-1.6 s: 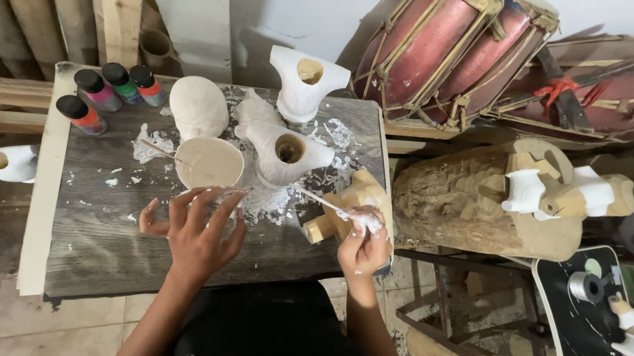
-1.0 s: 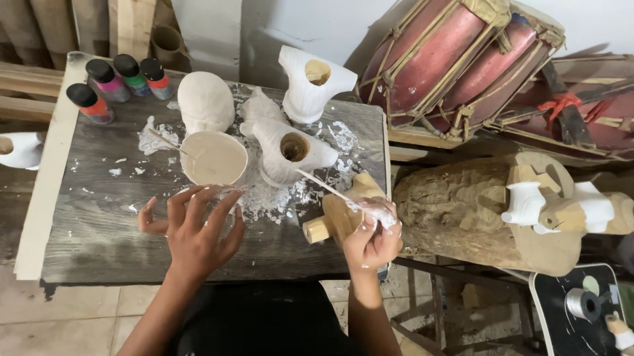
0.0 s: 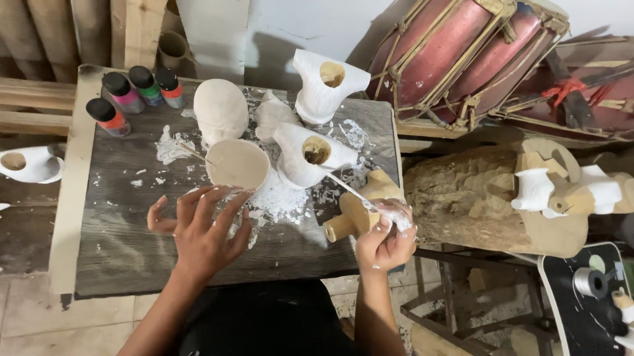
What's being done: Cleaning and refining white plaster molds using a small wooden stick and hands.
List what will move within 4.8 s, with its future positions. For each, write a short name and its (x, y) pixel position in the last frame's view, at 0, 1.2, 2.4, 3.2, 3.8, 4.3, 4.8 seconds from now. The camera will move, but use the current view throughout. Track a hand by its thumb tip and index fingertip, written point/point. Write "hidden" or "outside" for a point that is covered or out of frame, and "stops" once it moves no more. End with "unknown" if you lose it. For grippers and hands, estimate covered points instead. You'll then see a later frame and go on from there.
thin paint-covered brush stick: (357, 195) (332, 211) (304, 207) (307, 202) (299, 205) (311, 211) (322, 211)
left hand: (241, 209)/(251, 195) (218, 209)/(229, 196) (218, 208)/(230, 194) (213, 214)/(224, 199) (213, 212)/(224, 198) (214, 215)/(226, 199) (217, 215)/(228, 200)
right hand: (387, 220)/(385, 214) (352, 241)/(352, 237) (318, 237)/(317, 235) (321, 225)/(313, 221) (316, 235)/(309, 232) (326, 238)/(320, 234) (333, 235)/(326, 231)

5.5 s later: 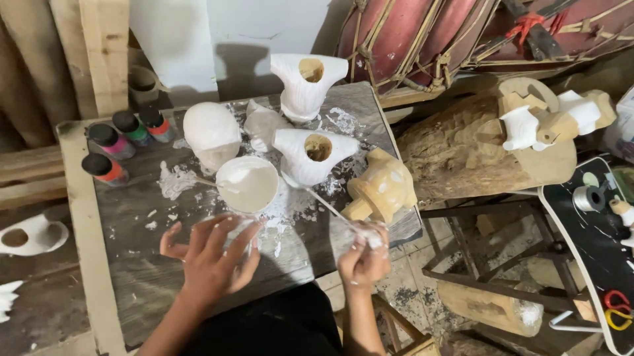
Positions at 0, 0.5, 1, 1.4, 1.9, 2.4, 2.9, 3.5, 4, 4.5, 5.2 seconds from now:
thin paint-covered brush stick: (333, 210) (384, 174) (384, 178) (377, 182) (386, 176) (389, 159) (379, 169) (385, 144) (395, 156) (386, 122) (384, 130)
left hand: (252, 236)/(261, 224) (257, 230)/(264, 221) (271, 219)/(283, 207) (291, 208)/(302, 195) (292, 202)/(294, 189) (331, 205)/(298, 188) (331, 202)/(291, 181) (331, 203)/(290, 171) (352, 193)/(315, 148) (339, 199)/(314, 153) (330, 199)/(316, 141)
right hand: (360, 235)/(360, 229) (410, 200)/(412, 196) (412, 205)/(415, 198) (404, 204)/(404, 193) (422, 195)/(414, 187) (425, 171)/(421, 165) (410, 185)/(410, 176) (425, 157)/(426, 144) (432, 165)/(422, 158) (423, 123)/(419, 121) (412, 127)/(410, 126)

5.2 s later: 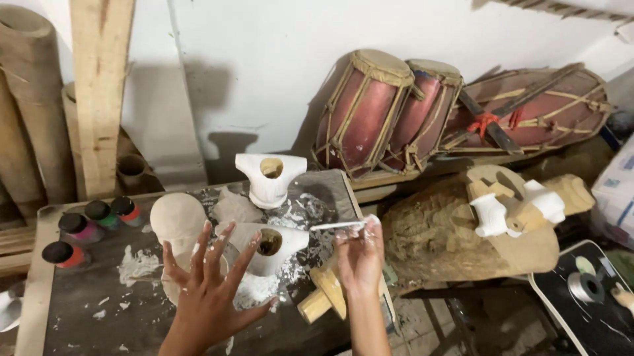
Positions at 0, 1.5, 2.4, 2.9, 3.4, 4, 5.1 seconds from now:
thin paint-covered brush stick: (339, 225) (335, 223) (329, 220) (306, 211) (307, 211) (307, 213) (297, 240)
left hand: (275, 299)/(258, 243) (272, 281)/(253, 219) (274, 289)/(241, 217) (279, 285)/(246, 212) (276, 278)/(251, 206) (278, 294)/(246, 203) (238, 316)/(241, 208)
right hand: (365, 224)/(363, 223) (358, 224)/(361, 225) (365, 222)/(361, 219) (341, 205)/(338, 204) (343, 204)/(339, 200) (346, 209)/(341, 206) (332, 228)/(327, 227)

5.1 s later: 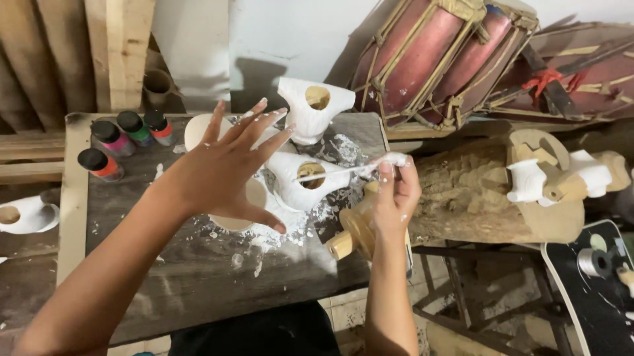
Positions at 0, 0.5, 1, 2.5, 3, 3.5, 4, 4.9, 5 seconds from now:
thin paint-covered brush stick: (345, 171) (352, 166) (384, 175) (375, 188) (355, 202) (342, 210) (326, 221) (338, 227) (336, 222)
left hand: (281, 237)/(291, 129) (281, 235)/(290, 122) (280, 238)/(280, 118) (263, 230)/(275, 114) (258, 231)/(272, 117) (255, 231)/(266, 117) (254, 233)/(265, 119) stops
right hand: (385, 163)/(378, 162) (396, 161)/(387, 162) (430, 170)/(422, 172) (420, 190)/(410, 190) (395, 209)/(384, 205) (372, 221)/(365, 216) (357, 235)/(350, 231) (359, 243)/(357, 238) (364, 248)/(362, 240)

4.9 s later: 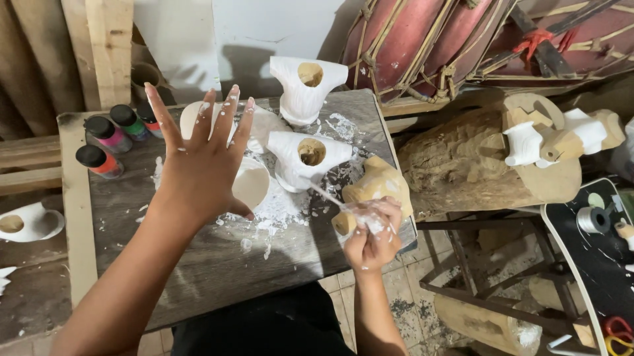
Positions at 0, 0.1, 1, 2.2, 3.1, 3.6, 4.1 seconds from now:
thin paint-covered brush stick: (339, 203) (336, 197) (255, 195) (352, 151) (340, 160) (331, 180) (334, 188)
left hand: (256, 219)/(255, 104) (257, 219)/(255, 103) (251, 198)/(249, 112) (275, 191)/(267, 132) (280, 186)/(268, 122) stops
right hand: (361, 217)/(358, 212) (367, 220)/(364, 212) (257, 205)/(258, 213) (391, 148)/(381, 148) (370, 164)/(364, 166) (360, 188)/(349, 185) (363, 197)/(353, 193)

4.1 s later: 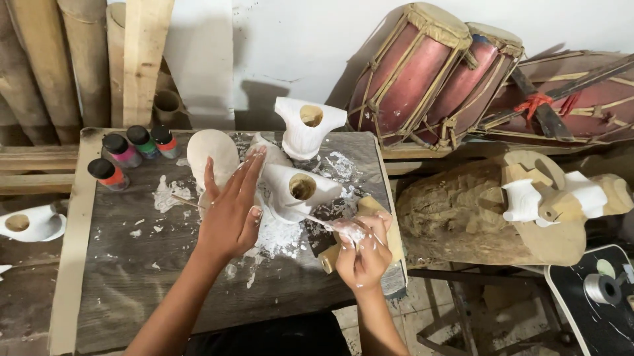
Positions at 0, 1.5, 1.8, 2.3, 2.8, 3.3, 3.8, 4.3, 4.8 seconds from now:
thin paint-covered brush stick: (317, 221) (328, 200) (344, 193) (339, 186) (316, 217) (297, 229) (296, 228) (296, 240) (303, 239)
left hand: (264, 210)/(262, 153) (261, 210)/(256, 159) (260, 211)/(256, 158) (259, 212)/(255, 158) (257, 210)/(255, 157) (257, 209)/(257, 157) (256, 209)/(257, 155) (249, 202)/(252, 153) (249, 203)/(252, 153)
right hand: (343, 233)/(336, 227) (353, 214)/(344, 208) (367, 204)/(361, 200) (358, 193)/(350, 192) (348, 239)/(344, 233) (312, 259)/(303, 252) (307, 260)/(300, 251) (311, 275)/(310, 260) (328, 264)/(321, 255)

